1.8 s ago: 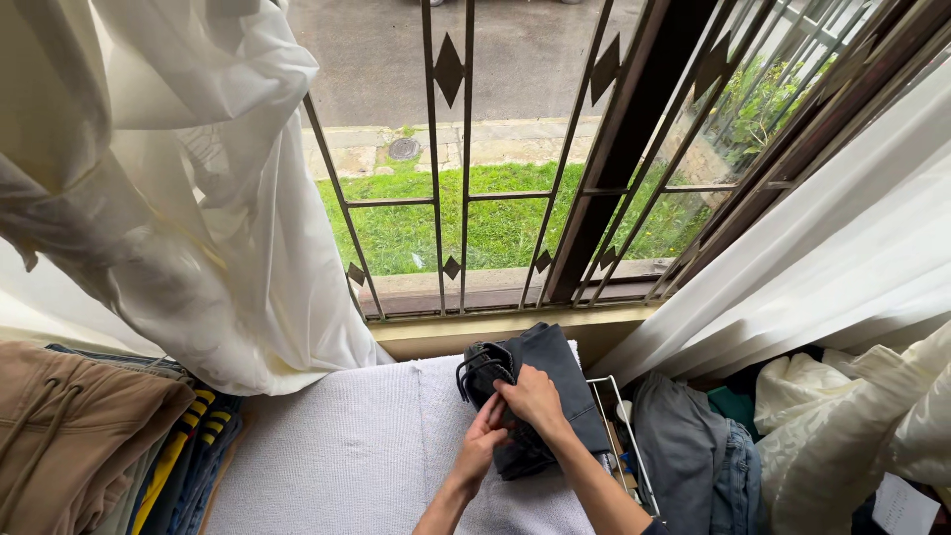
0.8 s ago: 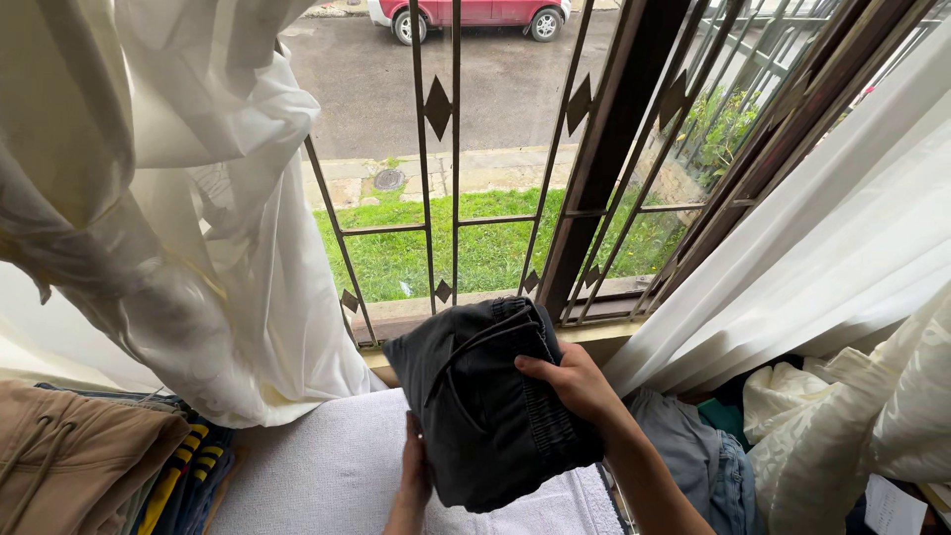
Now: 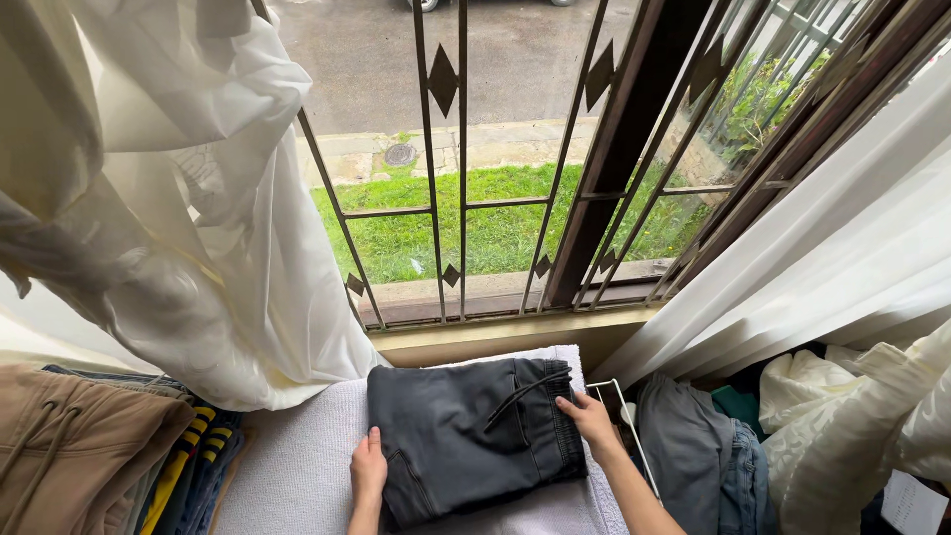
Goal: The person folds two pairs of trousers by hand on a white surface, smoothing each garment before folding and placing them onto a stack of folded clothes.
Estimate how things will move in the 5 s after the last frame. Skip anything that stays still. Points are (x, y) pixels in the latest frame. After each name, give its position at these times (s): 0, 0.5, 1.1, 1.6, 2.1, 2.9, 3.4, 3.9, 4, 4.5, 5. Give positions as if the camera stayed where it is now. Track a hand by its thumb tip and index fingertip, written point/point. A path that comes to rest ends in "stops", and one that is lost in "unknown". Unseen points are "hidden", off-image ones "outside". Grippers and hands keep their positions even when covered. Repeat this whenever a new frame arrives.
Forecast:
dark charcoal drawstring trousers: (473, 438) (468, 439) (470, 438) (469, 438) (468, 438) (470, 421) stops
left hand: (376, 424)/(385, 444) (426, 505)/(393, 463) (370, 522)/(383, 513) (385, 531)/(385, 518) (381, 433)/(367, 445) (380, 415)/(371, 414) (410, 406)/(403, 391) (478, 401)/(468, 372) (481, 404)/(466, 371) (468, 398)/(437, 363) (408, 394)/(380, 378)
right hand: (555, 395)/(563, 389) (542, 478)/(553, 412) (558, 461)/(561, 442) (561, 451)/(570, 428) (550, 398)/(564, 407) (544, 388)/(543, 383) (564, 363)/(568, 353) (488, 386)/(484, 361) (488, 386)/(487, 361) (489, 383)/(500, 348) (509, 374)/(534, 340)

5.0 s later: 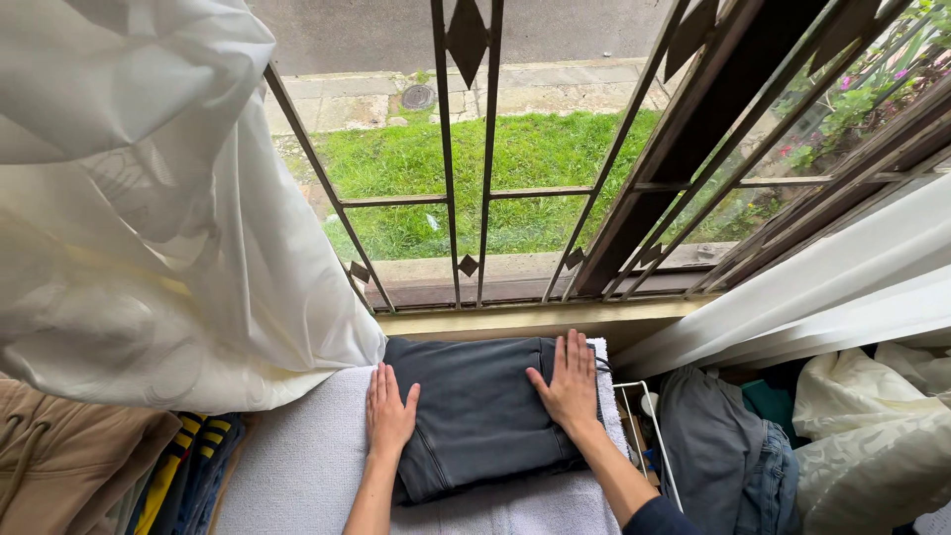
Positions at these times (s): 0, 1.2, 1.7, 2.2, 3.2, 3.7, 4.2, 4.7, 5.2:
dark charcoal drawstring trousers: (487, 415) (483, 406) (488, 407) (488, 405) (489, 408) (488, 388) (484, 386) (488, 418) (439, 463)
left hand: (418, 382)/(389, 362) (412, 484)/(407, 450) (396, 478)/(406, 479) (402, 483)/(407, 480) (396, 513)/(401, 506) (372, 529)/(378, 530) (410, 529)/(400, 495) (385, 453)/(381, 428) outside/(330, 522)
right hand: (527, 368)/(556, 333) (563, 384)/(590, 382) (574, 402)/(596, 402) (574, 399)/(596, 379) (554, 366)/(557, 363) (529, 327)/(541, 346) (498, 333)/(521, 353) (532, 396)/(558, 412) (529, 370)/(558, 370)

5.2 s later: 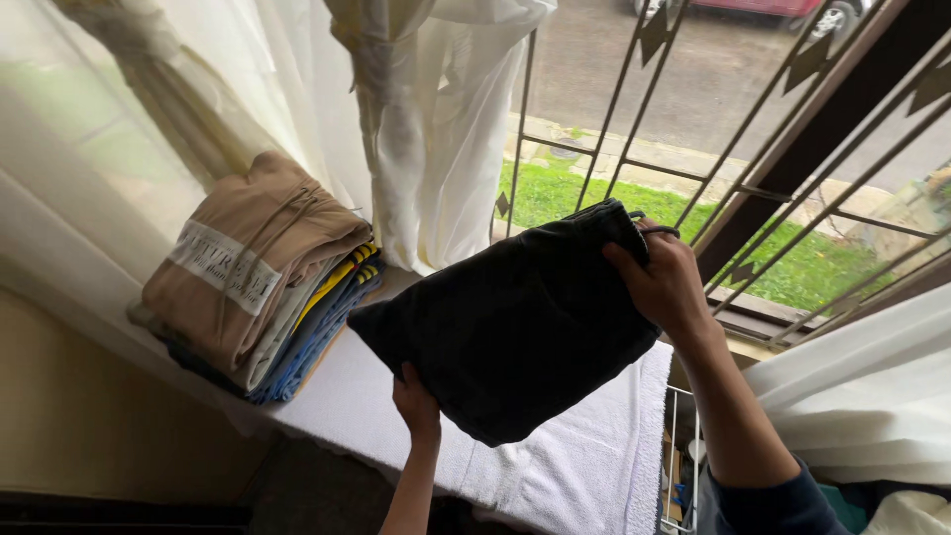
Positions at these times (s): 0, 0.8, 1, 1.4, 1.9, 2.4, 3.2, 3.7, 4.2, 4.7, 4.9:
dark charcoal drawstring trousers: (510, 324) (322, 294) (278, 278) (226, 270) (226, 264) (239, 270) (236, 247) stops
left hand: (406, 360)/(414, 350) (217, 387)/(233, 378) (170, 377)/(196, 379) (107, 355)/(141, 358) (109, 318)/(140, 342) (156, 305)/(125, 310) (246, 257)/(202, 243) (265, 258)/(217, 241) (266, 265)/(214, 244) (280, 277)/(268, 254) (345, 313)/(346, 293)
right hand: (605, 248)/(624, 263) (418, 160)/(452, 182) (365, 138)/(401, 161) (295, 127)/(328, 150) (272, 136)/(302, 159) (271, 156)/(295, 139) (241, 203)/(261, 171) (260, 205)/(277, 174) (292, 185)/(291, 179) (394, 222)/(382, 227) (442, 249)/(427, 255)

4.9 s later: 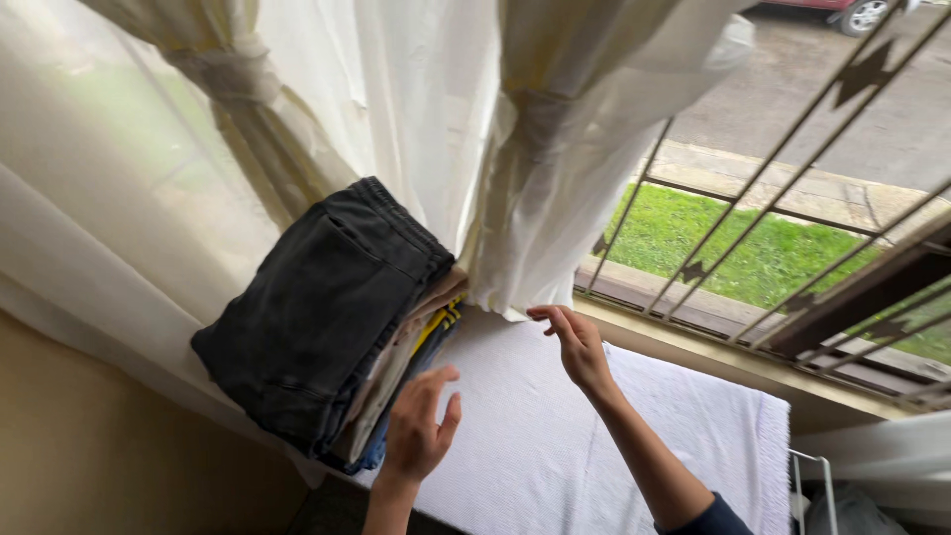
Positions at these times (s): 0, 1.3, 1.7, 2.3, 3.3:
left hand: (456, 392)/(455, 369) (584, 522)/(575, 490) (580, 501)/(573, 471) (572, 482)/(570, 453) (621, 506)/(619, 481)
right hand: (550, 310)/(529, 313) (699, 492)/(674, 487) (711, 504)/(688, 494) outside outside

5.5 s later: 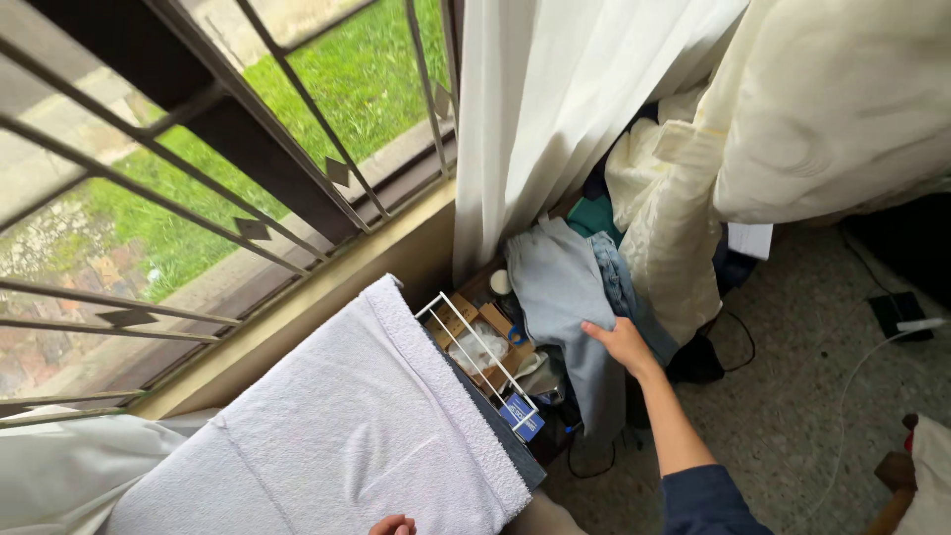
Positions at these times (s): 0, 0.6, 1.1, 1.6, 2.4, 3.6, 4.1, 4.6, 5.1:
light grey jogger trousers: (568, 309) (594, 379) (440, 464) (357, 465) (314, 456) (367, 455) (347, 468) (292, 459) (274, 425)
left hand: (405, 514)/(403, 506) (385, 457)/(376, 445) (453, 471)/(362, 426) (298, 485)/(297, 472) (201, 531)/(203, 502) unknown
right hand: (579, 323)/(587, 336) (634, 261)/(680, 298) (488, 337)/(492, 338) (347, 342)/(382, 342) (428, 394)/(435, 394) (502, 329)/(501, 330) (508, 321)/(509, 320) (524, 269)/(529, 271) (527, 223)/(534, 226)

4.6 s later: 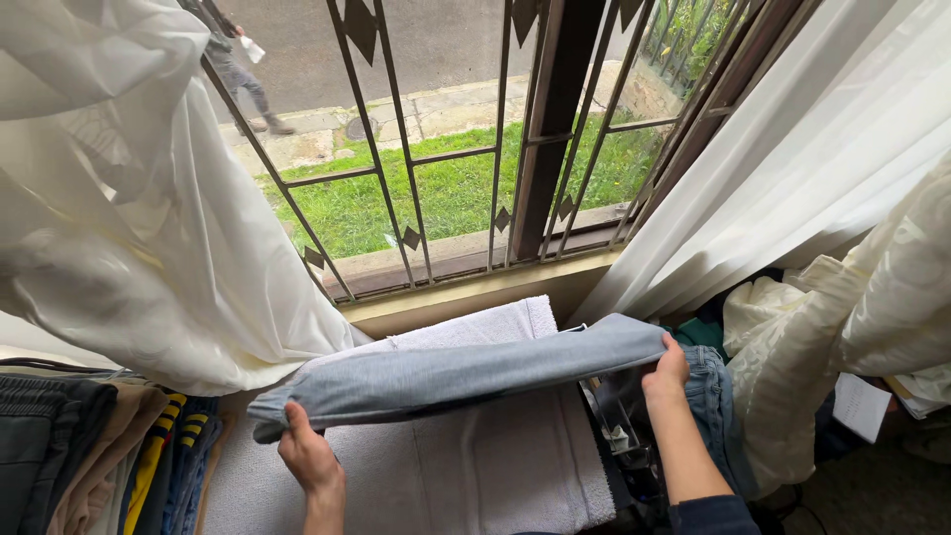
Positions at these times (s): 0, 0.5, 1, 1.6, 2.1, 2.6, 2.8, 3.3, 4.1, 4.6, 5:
light grey jogger trousers: (468, 374) (457, 350) (463, 393) (469, 361) (462, 395) (472, 396) (475, 391) (485, 386) (454, 392) (446, 397) (447, 400)
left hand: (293, 399)/(310, 396) (255, 392)/(268, 377) (291, 449)/(302, 459) (261, 424)/(274, 402) (280, 470)/(297, 479) (271, 475)/(284, 476) (268, 476)/(281, 478) (257, 473)/(267, 474) (271, 471)/(282, 468) (268, 461)/(286, 488) (271, 461)/(288, 477)
right hand: (659, 332)/(658, 338) (663, 304)/(668, 309) (642, 363)/(642, 363) (669, 301)/(672, 294) (654, 358)/(653, 359) (665, 357)/(666, 358) (682, 344)/(682, 343) (711, 319)/(711, 320) (604, 357)/(587, 323) (549, 396)/(552, 352) (547, 382)/(550, 352)

